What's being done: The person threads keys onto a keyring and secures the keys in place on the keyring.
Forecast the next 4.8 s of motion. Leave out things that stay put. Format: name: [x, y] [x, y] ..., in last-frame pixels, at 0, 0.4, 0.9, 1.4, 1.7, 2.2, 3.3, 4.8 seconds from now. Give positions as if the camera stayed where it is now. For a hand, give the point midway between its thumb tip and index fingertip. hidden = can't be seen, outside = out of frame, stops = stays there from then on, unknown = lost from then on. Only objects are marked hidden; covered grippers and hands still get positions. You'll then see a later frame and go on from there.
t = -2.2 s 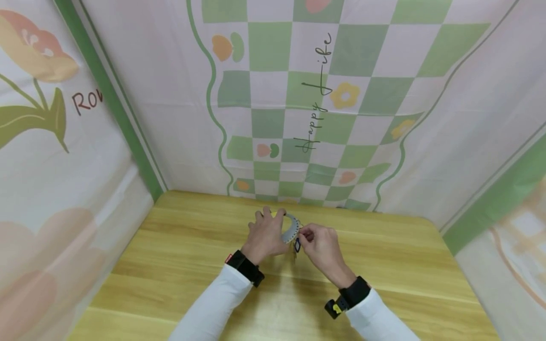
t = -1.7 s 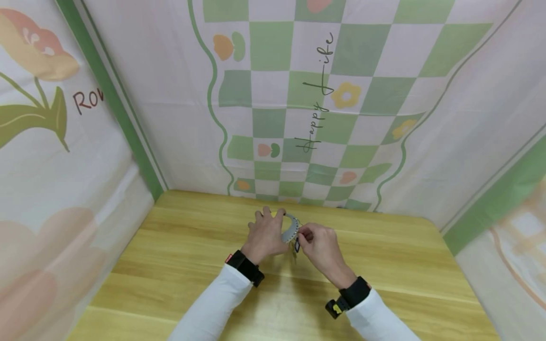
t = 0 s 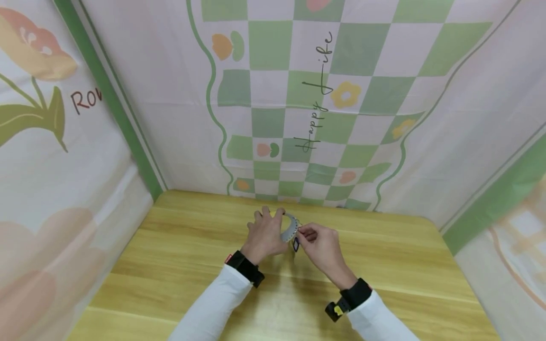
right hand: [309, 233] [309, 234] [309, 236] [308, 235] [309, 234] [309, 234] [308, 236] [316, 201]

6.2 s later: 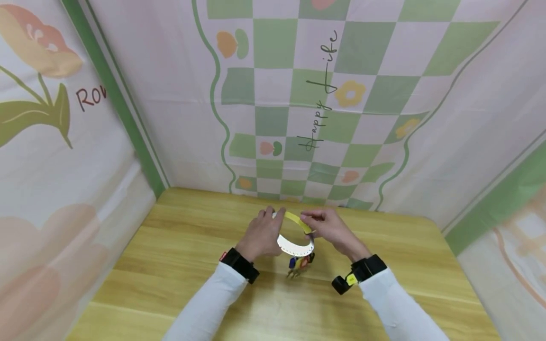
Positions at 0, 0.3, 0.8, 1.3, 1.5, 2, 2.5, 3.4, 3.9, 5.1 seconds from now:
metal key organizer ring with yellow grip and tagged keys: [295, 241] [294, 240] [293, 237] [293, 228] [293, 225] [294, 215] [296, 207] [293, 218] [293, 226] [289, 236]
left hand: [293, 228] [297, 224] [295, 222] [294, 211] [294, 206] [294, 196] [295, 193] [292, 199] [292, 208] [290, 218]
right hand: [314, 217] [315, 223] [317, 225] [320, 219] [321, 214] [320, 206] [324, 201] [321, 208] [320, 218] [313, 227]

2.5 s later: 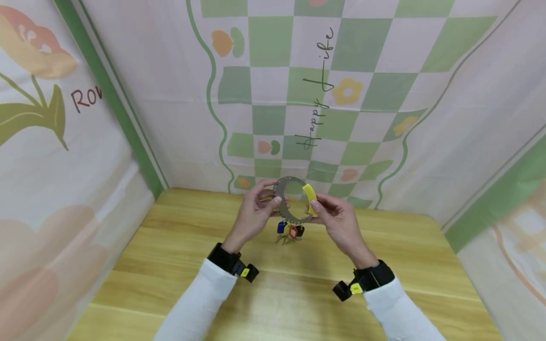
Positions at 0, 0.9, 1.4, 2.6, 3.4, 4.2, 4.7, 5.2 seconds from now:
metal key organizer ring with yellow grip and tagged keys: [293, 207] [291, 217] [291, 226] [288, 236] stops
left hand: [292, 192] [290, 198] [290, 207] [288, 217] [287, 218] [288, 222] [288, 223] [288, 234]
right hand: [322, 200] [319, 207] [318, 217] [312, 226] [313, 227] [313, 232] [314, 230] [310, 237]

